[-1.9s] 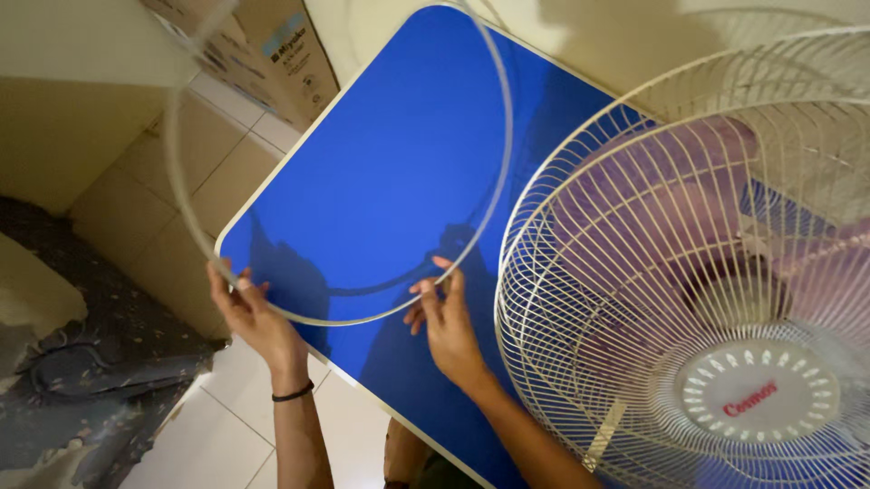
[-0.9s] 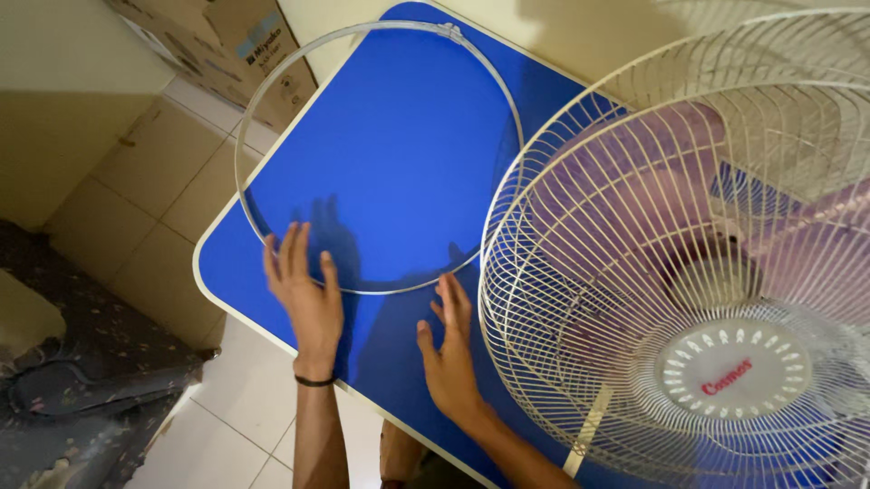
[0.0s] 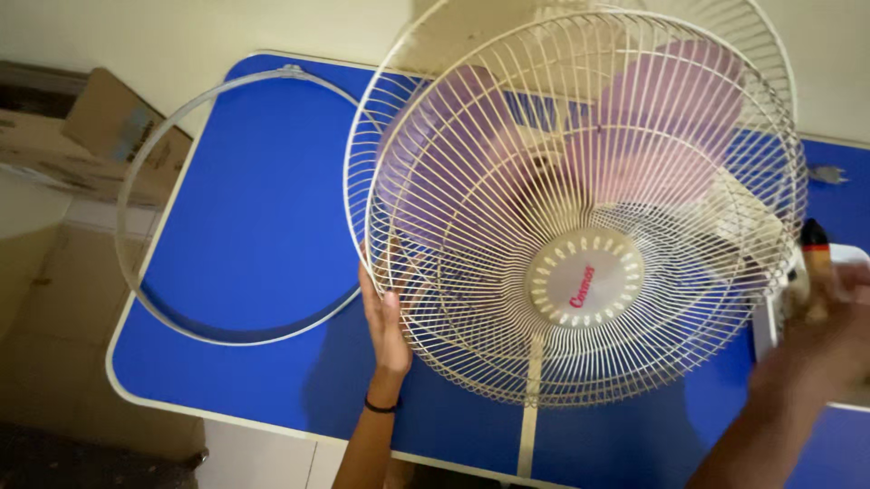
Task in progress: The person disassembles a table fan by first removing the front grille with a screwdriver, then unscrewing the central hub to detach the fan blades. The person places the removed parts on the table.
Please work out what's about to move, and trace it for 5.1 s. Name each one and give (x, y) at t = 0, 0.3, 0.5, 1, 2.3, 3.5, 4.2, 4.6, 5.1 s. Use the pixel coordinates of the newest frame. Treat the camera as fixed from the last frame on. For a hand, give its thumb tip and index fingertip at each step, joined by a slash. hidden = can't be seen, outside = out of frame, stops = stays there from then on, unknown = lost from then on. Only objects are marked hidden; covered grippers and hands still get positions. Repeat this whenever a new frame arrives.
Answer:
white wire front grille with Cosmos badge: (586, 277) (588, 269) (596, 263) (607, 253) (397, 239) (110, 287) (190, 254) (218, 239) (235, 222)
left hand: (391, 290)/(364, 251) (396, 280)/(367, 239) (404, 266)/(375, 227) (408, 260)/(376, 221) (206, 291)/(211, 243) (70, 353)/(81, 303) (104, 375)/(75, 357) (155, 364)/(100, 354) (170, 341)/(117, 329)
right hand: (825, 288)/(791, 243) (781, 276)/(765, 244) (792, 279)/(769, 249) (801, 274)/(770, 250) (644, 252)/(654, 214) (160, 411)/(85, 373) (239, 374)/(195, 380) (280, 364)/(253, 352) (289, 338)/(274, 328)

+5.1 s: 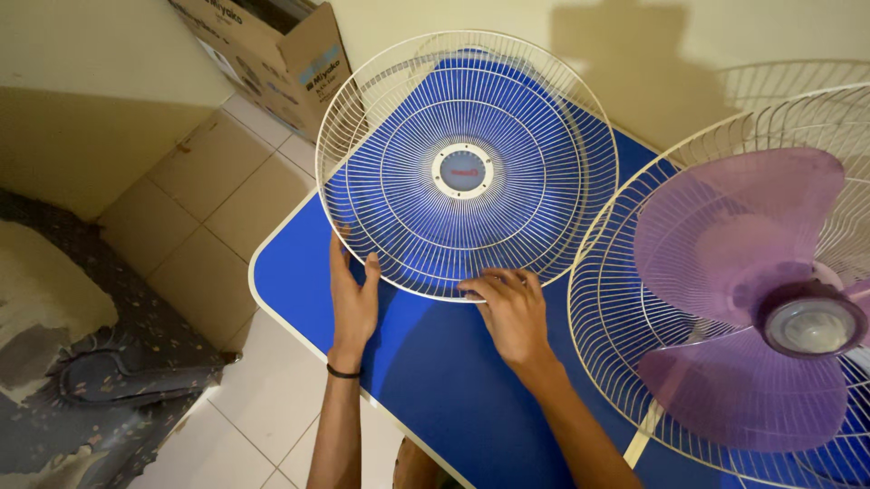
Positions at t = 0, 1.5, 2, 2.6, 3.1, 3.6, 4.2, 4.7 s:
white wire front grille with Cosmos badge: (462, 171) (466, 158) (487, 132) stops
table fan with purple blades: (806, 315) (806, 315) (806, 315) (806, 315) (849, 291) (823, 280) (815, 285) (819, 288)
left hand: (376, 254)/(337, 222) (392, 255)/(346, 219) (393, 259)/(360, 224) (528, 296)/(535, 274) (627, 316)/(603, 249) (632, 312)/(621, 249) (630, 312)/(621, 249) (639, 308)/(622, 244)
right hand: (470, 300)/(463, 285) (472, 286)/(462, 277) (475, 295)/(474, 280) (567, 373)/(570, 356) outside outside outside outside

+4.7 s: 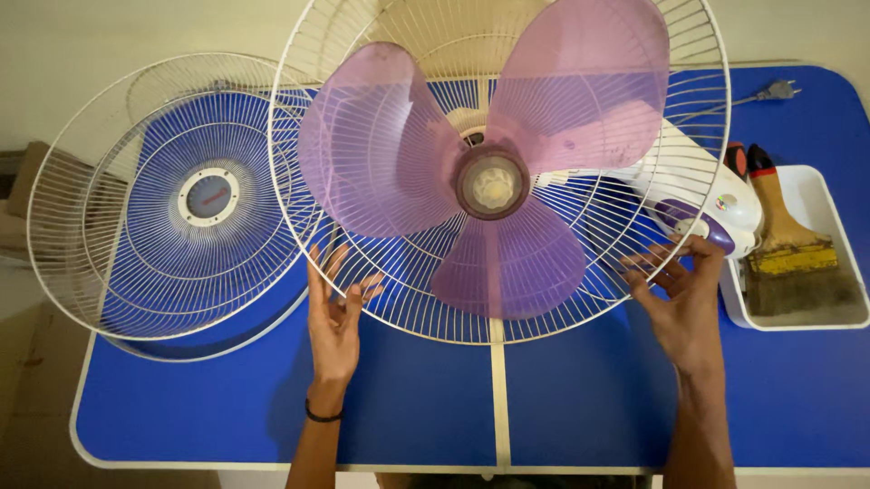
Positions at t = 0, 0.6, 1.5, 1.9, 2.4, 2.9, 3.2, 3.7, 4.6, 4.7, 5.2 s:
round whitish hub nut: (492, 186) (492, 186) (496, 202) (492, 203) (496, 204) stops
left hand: (357, 284)/(311, 243) (363, 281)/(319, 237) (495, 233)/(503, 163) (491, 234)/(486, 183) (484, 233)/(485, 190) (481, 232)/(482, 196) (482, 232)/(483, 197) (480, 235)/(485, 195) (486, 235)/(482, 200) stops
right hand: (631, 278)/(676, 242) (633, 283)/(683, 252) (519, 240)/(522, 186) (505, 232)/(508, 182) (499, 232)/(513, 185) (502, 232)/(514, 193) (507, 236)/(519, 194) (505, 234)/(517, 183) (508, 235)/(506, 193) (508, 234)/(505, 192) (512, 229)/(505, 191)

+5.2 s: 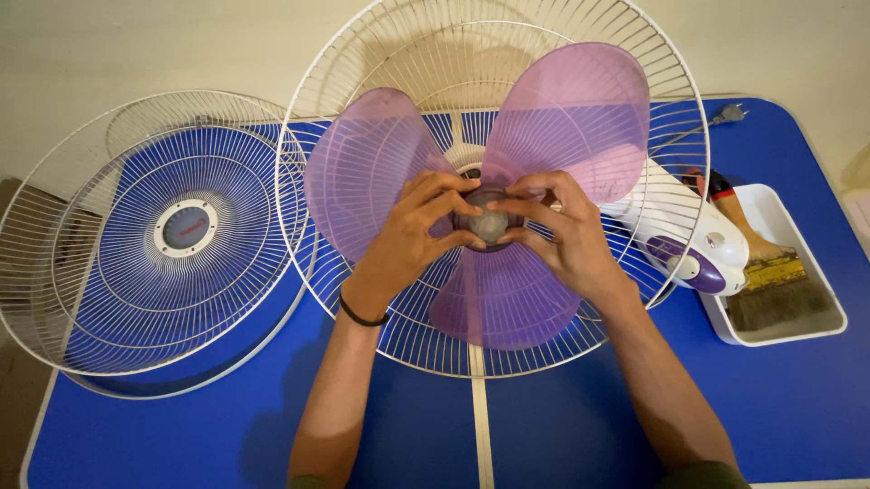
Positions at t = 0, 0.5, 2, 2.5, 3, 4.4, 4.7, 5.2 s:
left hand: (483, 249)/(475, 216) (483, 248)/(479, 204) (476, 246)/(484, 203) (481, 249)/(479, 206) (482, 253)/(478, 208) (467, 229)/(470, 207) (485, 248)/(477, 205) (477, 233)/(473, 208)
right hand: (505, 241)/(498, 205) (503, 244)/(494, 199) (499, 245)/(503, 202) (496, 252)/(499, 205) (499, 249)/(499, 204) (507, 246)/(517, 217) (509, 248)/(507, 201) (507, 244)/(510, 198)

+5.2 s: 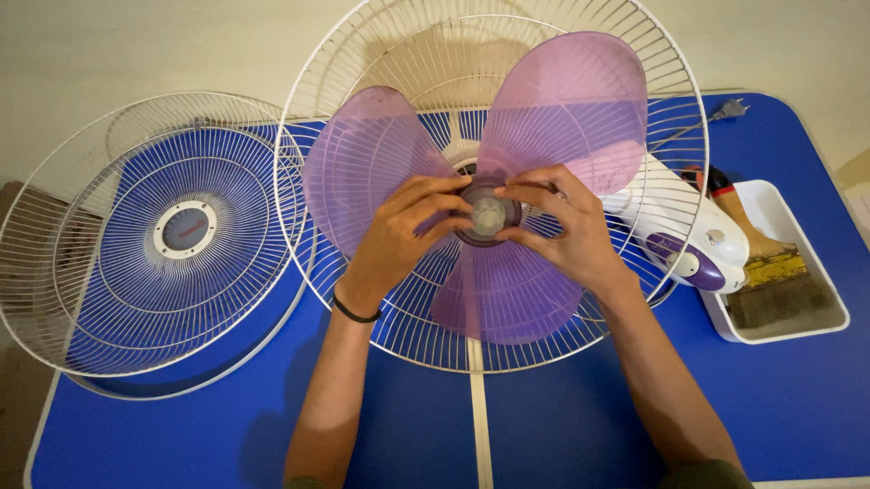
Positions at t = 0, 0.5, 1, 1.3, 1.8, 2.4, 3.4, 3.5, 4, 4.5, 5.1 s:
left hand: (469, 231)/(465, 206) (479, 246)/(470, 202) (467, 233)/(462, 203) (465, 222)/(467, 200) (476, 243)/(466, 200) (474, 244)/(467, 199) (473, 239)/(462, 205) (470, 234)/(463, 206) (477, 245)/(468, 200) stops

